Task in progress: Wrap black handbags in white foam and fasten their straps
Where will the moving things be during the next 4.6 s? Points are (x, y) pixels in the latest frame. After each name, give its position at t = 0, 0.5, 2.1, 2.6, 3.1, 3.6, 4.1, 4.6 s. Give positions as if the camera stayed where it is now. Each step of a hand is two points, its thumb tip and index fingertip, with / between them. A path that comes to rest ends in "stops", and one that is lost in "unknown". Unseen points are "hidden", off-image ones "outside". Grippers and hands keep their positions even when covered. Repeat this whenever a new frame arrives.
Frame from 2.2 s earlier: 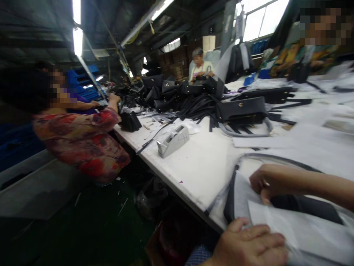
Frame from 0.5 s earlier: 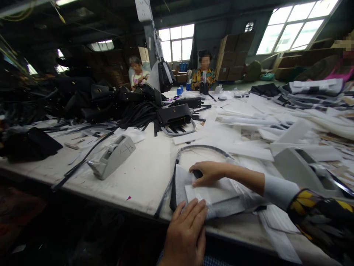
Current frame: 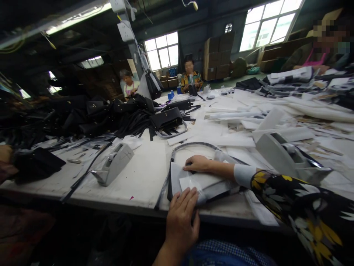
black handbag wrapped in white foam: (200, 180) (200, 182) hidden hidden (198, 155) (188, 179) (189, 189) (191, 191)
coiled strap in white wrapping: hidden hidden hidden (263, 110) (245, 110) (194, 156) (189, 154) (192, 145)
right hand: (182, 169)/(185, 169) (185, 169)/(183, 164) (261, 106)/(260, 107) (258, 111)/(262, 110) (248, 120)/(243, 116) (205, 168)/(196, 158) (201, 150)/(187, 156) (193, 142)/(185, 141)

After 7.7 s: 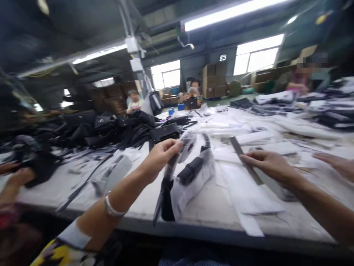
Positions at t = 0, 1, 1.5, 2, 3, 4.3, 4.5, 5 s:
black handbag wrapped in white foam: (188, 181) (191, 193) (192, 193) (191, 190) (189, 191) (196, 192) (195, 190) (194, 188)
coiled strap in white wrapping: (187, 146) (188, 147) (193, 147) (194, 145) (199, 146) (200, 145) (201, 148) (202, 145)
paper band strip: hidden (210, 168) (197, 154) (198, 150) (192, 146) (196, 149) stops
left hand: (187, 142)/(187, 150) (188, 143)/(187, 140) (194, 146)/(192, 144) (193, 148)/(189, 141) (197, 152)/(194, 144) (203, 157)/(196, 141) (201, 152)/(196, 142) (201, 156)/(195, 146)

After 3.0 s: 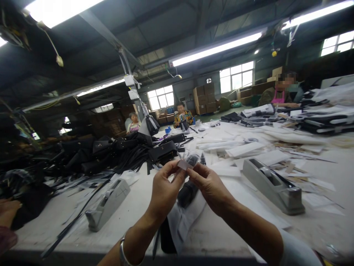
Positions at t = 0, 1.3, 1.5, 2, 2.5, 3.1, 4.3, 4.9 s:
black handbag wrapped in white foam: (184, 211) (190, 210) (190, 209) (189, 206) (196, 201) (188, 200) (184, 194) (181, 193)
coiled strap in white wrapping: (189, 164) (190, 163) (192, 166) (192, 163) (195, 162) (187, 165) (180, 162) (179, 161)
paper band strip: (183, 165) (187, 167) (188, 166) (189, 167) (190, 168) (185, 168) (178, 163) (178, 162)
left hand: (188, 169)/(185, 162) (194, 174)/(187, 159) (191, 169)/(187, 160) (192, 173)/(187, 164) (192, 176)/(190, 165) (186, 169)/(184, 165) (177, 164)/(178, 162) (176, 164)/(178, 162)
right hand: (189, 169)/(187, 169) (191, 169)/(186, 164) (194, 167)/(188, 164) (197, 170)/(192, 164) (195, 170)/(192, 173) (200, 167)/(199, 171) (279, 169)/(284, 174) (280, 166)/(283, 173)

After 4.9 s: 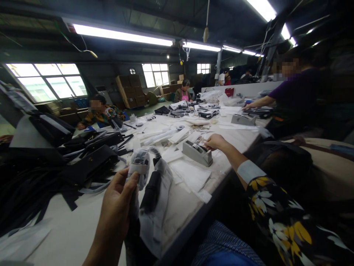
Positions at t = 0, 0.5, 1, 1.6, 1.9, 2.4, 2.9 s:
black handbag wrapped in white foam: (153, 202) (152, 201) (158, 200) (161, 199) (160, 204) (165, 209) (170, 211)
coiled strap in white wrapping: (139, 167) (139, 168) (140, 168) (150, 171) (149, 177) (154, 173) (155, 172)
paper band strip: (138, 169) (136, 170) (139, 171) (146, 173) (147, 176) (151, 176) (153, 174)
piece of clear tape: hidden (213, 155) (211, 158) (151, 172) (151, 175) (155, 174) hidden
left hand: (138, 172)/(136, 169) (138, 172)/(136, 169) (142, 173)/(136, 170) (151, 176)/(144, 174) (153, 177)/(146, 177) (155, 177)/(151, 178) (163, 173)/(149, 171)
right hand: (202, 141)/(204, 145) (212, 153)/(212, 155) (210, 155)/(210, 160) (154, 171)/(157, 181) (154, 174)/(157, 182) (158, 177)/(158, 185) (158, 175)/(153, 181)

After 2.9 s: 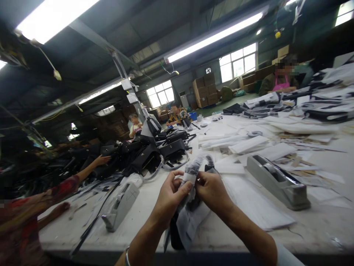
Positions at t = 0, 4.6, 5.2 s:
black handbag wrapped in white foam: (191, 216) (193, 208) (193, 208)
coiled strap in white wrapping: (191, 177) (210, 213) (210, 213)
paper band strip: (189, 178) (209, 203) (209, 203)
small hang tag: hidden (158, 192) (154, 170)
left hand: (192, 181)/(187, 174) (156, 186)/(154, 183) (149, 165)/(149, 164)
right hand: (194, 181)/(189, 183) (221, 202)/(224, 208) (191, 174)/(190, 175)

